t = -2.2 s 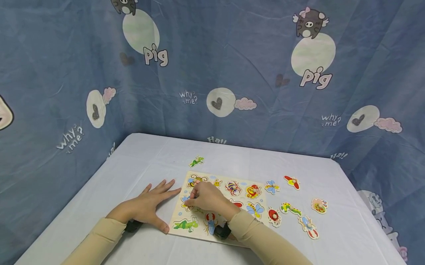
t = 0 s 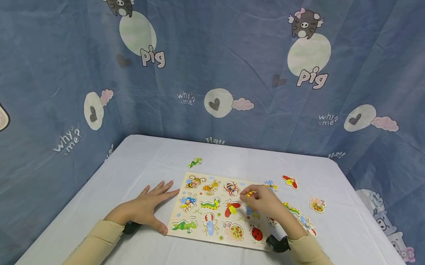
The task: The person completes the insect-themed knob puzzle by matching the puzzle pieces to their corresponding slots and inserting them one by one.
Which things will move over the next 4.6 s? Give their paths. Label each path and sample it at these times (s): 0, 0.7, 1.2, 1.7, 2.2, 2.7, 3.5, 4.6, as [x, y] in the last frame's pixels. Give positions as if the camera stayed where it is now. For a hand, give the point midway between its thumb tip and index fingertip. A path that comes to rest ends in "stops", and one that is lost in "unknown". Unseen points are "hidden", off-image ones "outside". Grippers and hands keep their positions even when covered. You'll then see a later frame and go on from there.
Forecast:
right hand: [233, 196] [259, 201] [273, 200] [281, 205] [281, 207] stops

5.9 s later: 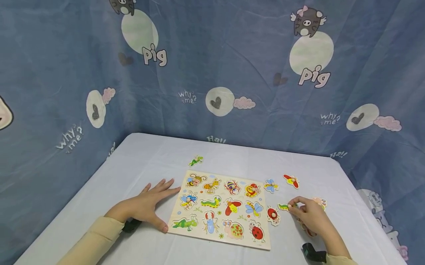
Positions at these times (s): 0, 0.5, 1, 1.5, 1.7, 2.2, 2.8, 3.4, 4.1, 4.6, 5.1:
green caterpillar puzzle piece: [286, 207] [285, 206] [283, 204] [280, 201] [279, 198] [270, 195] [263, 193] [256, 192] [247, 191] [237, 192] [226, 196]
right hand: [281, 207] [281, 206] [279, 205] [276, 201] [274, 199] [266, 195] [259, 193] [253, 192] [244, 190] [234, 192] [223, 195]

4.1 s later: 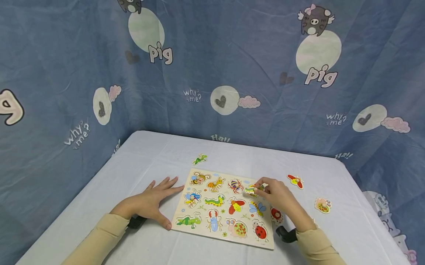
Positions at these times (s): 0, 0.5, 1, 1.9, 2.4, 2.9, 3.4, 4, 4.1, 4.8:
green caterpillar puzzle piece: [251, 191] [241, 192] [230, 195] [214, 201] stops
right hand: [248, 190] [237, 191] [227, 194] [212, 200] [210, 200] stops

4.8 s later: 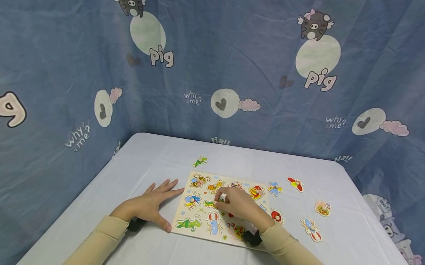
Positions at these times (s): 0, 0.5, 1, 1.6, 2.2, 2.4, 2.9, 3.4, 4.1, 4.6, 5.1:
right hand: [209, 202] [225, 197] [244, 193] [270, 183] [288, 182] stops

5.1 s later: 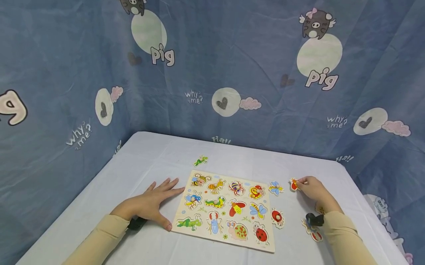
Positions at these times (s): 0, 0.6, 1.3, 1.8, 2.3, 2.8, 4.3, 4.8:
red-winged yellow insect puzzle piece: [296, 185] [290, 184] [276, 186] [267, 189] [259, 194] [250, 200] [235, 207] [235, 207]
right hand: [291, 183] [284, 183] [270, 184] [260, 188] [251, 193] [242, 198] [230, 206] [230, 206]

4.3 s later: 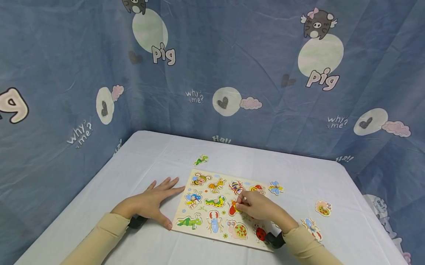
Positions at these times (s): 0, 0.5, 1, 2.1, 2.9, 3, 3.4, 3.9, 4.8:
right hand: [231, 205] [230, 206] [240, 198] [273, 181] [270, 185] [270, 185] [270, 186] [269, 186] [275, 188]

